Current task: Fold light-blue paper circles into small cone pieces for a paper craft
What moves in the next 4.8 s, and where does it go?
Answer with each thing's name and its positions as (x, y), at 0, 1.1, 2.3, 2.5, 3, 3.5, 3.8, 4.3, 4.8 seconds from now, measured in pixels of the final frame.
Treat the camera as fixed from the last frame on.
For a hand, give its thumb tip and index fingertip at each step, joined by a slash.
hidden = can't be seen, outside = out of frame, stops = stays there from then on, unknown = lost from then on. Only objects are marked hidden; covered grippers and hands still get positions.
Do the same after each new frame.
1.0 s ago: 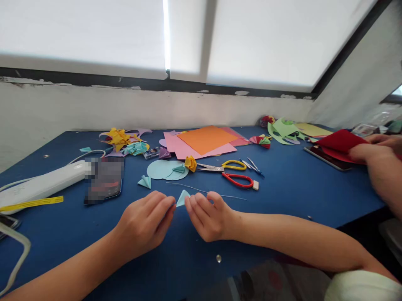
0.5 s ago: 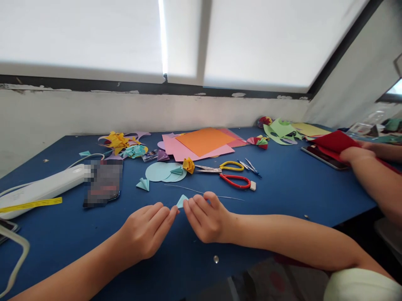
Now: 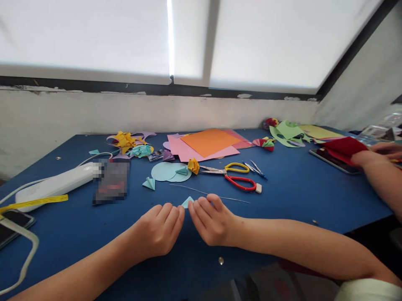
folded light-blue paper cone: (187, 202) (152, 174) stops
light-blue paper circle: (163, 171) (168, 173) (173, 191) (175, 190) (175, 192) (174, 192) (174, 191) (174, 191) (171, 195)
left hand: (181, 221)/(184, 211) (136, 173)/(137, 173) (169, 197)/(171, 195) (171, 209)/(180, 201) (174, 221)/(179, 202) (173, 223)/(178, 202) (173, 222)/(177, 203) (173, 222)/(176, 206) (158, 211)/(167, 209)
right hand: (193, 216)/(189, 207) (174, 168)/(177, 170) (189, 206)/(179, 201) (190, 203)/(179, 199) (191, 201)/(180, 198) (191, 202)/(180, 198) (189, 212)/(176, 202) (187, 225)/(173, 206) (188, 220)/(185, 207)

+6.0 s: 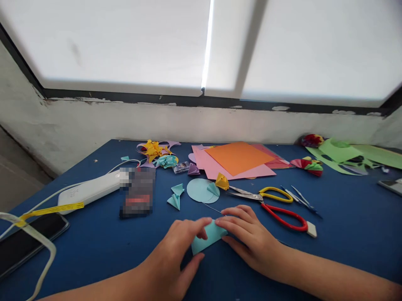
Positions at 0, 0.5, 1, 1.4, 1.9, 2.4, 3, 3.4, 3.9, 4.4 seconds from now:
left hand: (195, 249)/(211, 221) (195, 239)/(201, 231) (200, 249)/(211, 241) (204, 250)/(210, 251) (200, 241)/(203, 253) (208, 274)/(219, 254) (216, 297)/(214, 254) (214, 296)/(215, 259) (216, 295)/(215, 261) (215, 294)/(218, 262)
right hand: (230, 235)/(217, 225) (225, 236)/(217, 223) (229, 247)/(220, 241) (229, 248)/(222, 244) (228, 245)/(218, 236) (227, 265)/(217, 250) (227, 245)/(215, 240) (226, 242)/(216, 239) (227, 249)/(217, 245) (226, 258)/(217, 245)

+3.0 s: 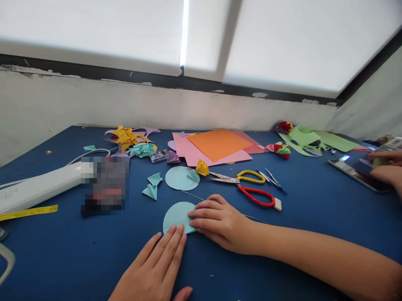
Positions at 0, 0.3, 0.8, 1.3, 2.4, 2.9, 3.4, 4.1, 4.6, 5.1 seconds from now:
light-blue paper circle: (180, 218) (180, 218) (180, 219) (180, 220) (183, 220) (185, 220) (184, 218) (189, 217) (184, 241) (188, 231)
left hand: (190, 281)/(189, 240) (187, 280)/(190, 245) (189, 279)/(190, 246) (189, 279)/(193, 247) (171, 253)/(174, 253) (174, 240)/(174, 238) (172, 236)/(180, 237) (169, 240)/(193, 235) (172, 241)/(187, 231) (173, 243)/(187, 236)
right hand: (203, 230)/(191, 226) (202, 227)/(192, 225) (203, 233)/(192, 231) (201, 243)/(192, 231) (203, 240)/(209, 237) (205, 236)/(198, 228) (204, 230)/(197, 226) (209, 232)/(203, 231) (209, 234)/(198, 231) (212, 229)/(203, 227)

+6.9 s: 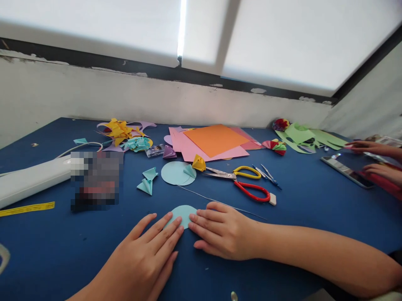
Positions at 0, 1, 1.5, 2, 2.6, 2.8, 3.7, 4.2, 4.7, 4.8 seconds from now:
light-blue paper circle: (183, 216) (182, 220) (182, 218) (180, 220) (183, 218) (179, 220) (182, 224) (189, 230) (188, 219) (189, 218)
left hand: (173, 252)/(190, 231) (168, 255)/(169, 255) (169, 248)/(184, 238) (164, 245)/(185, 234) (164, 241)/(183, 227) (167, 234)/(174, 213) (163, 228)/(178, 222) (190, 239)/(187, 243) (184, 227)/(174, 245) (183, 228)/(172, 247)
right hand: (197, 249)/(190, 227) (198, 243)/(205, 232) (199, 238)/(190, 224) (199, 236)/(188, 224) (200, 235)/(188, 218) (200, 232)/(189, 222) (197, 247)/(189, 219) (195, 239)/(193, 193) (194, 231)/(188, 201) (193, 230)/(188, 203)

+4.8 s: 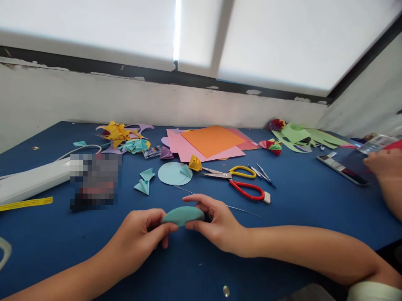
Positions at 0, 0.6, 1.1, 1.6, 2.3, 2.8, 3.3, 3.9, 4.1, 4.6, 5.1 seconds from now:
light-blue paper circle: (183, 216) (171, 210) (177, 211) (174, 216) (169, 234) (176, 229) (173, 228) (164, 239) (168, 258) (167, 235) (172, 230)
left hand: (177, 225)/(166, 243) (167, 209)/(168, 224) (164, 200)/(168, 202) (165, 192)/(171, 216) (165, 206)/(170, 204) (164, 203)/(168, 218) (173, 218)/(173, 208) (166, 234)/(171, 238) (172, 238)/(175, 243) (176, 217)/(179, 221) (177, 224)/(183, 215)
right hand: (187, 227)/(182, 202) (193, 220)/(186, 209) (192, 228)/(189, 200) (193, 243)/(189, 214) (195, 243)/(185, 224) (194, 250)/(181, 239) (186, 271)/(177, 240) (196, 278)/(184, 246) (191, 269)/(181, 245) (190, 286)/(185, 243) (199, 226)/(192, 228)

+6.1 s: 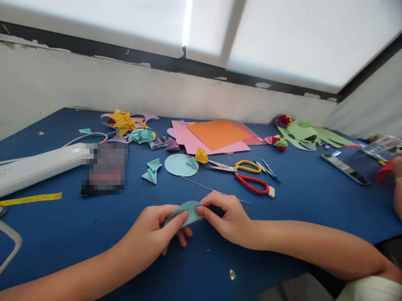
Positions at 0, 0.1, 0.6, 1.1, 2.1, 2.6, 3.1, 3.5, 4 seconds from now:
light-blue paper circle: (187, 214) (187, 216) (200, 224) (198, 208) (188, 206) (188, 211) (180, 219) (185, 215) (182, 221)
left hand: (192, 214)/(193, 229) (193, 218)/(187, 238) (188, 233)/(190, 246) (176, 207)/(167, 219) (176, 192)/(179, 234) (181, 216)/(191, 215) (185, 216)/(178, 226) (185, 212)/(182, 199) (191, 214)/(191, 210)
right hand: (200, 209)/(199, 214) (201, 209)/(200, 215) (195, 239)/(197, 237) (199, 220)/(201, 219) (201, 208)/(212, 226) (199, 219)/(206, 232) (201, 231)/(192, 236) (202, 230)/(194, 235) (206, 222)/(200, 219)

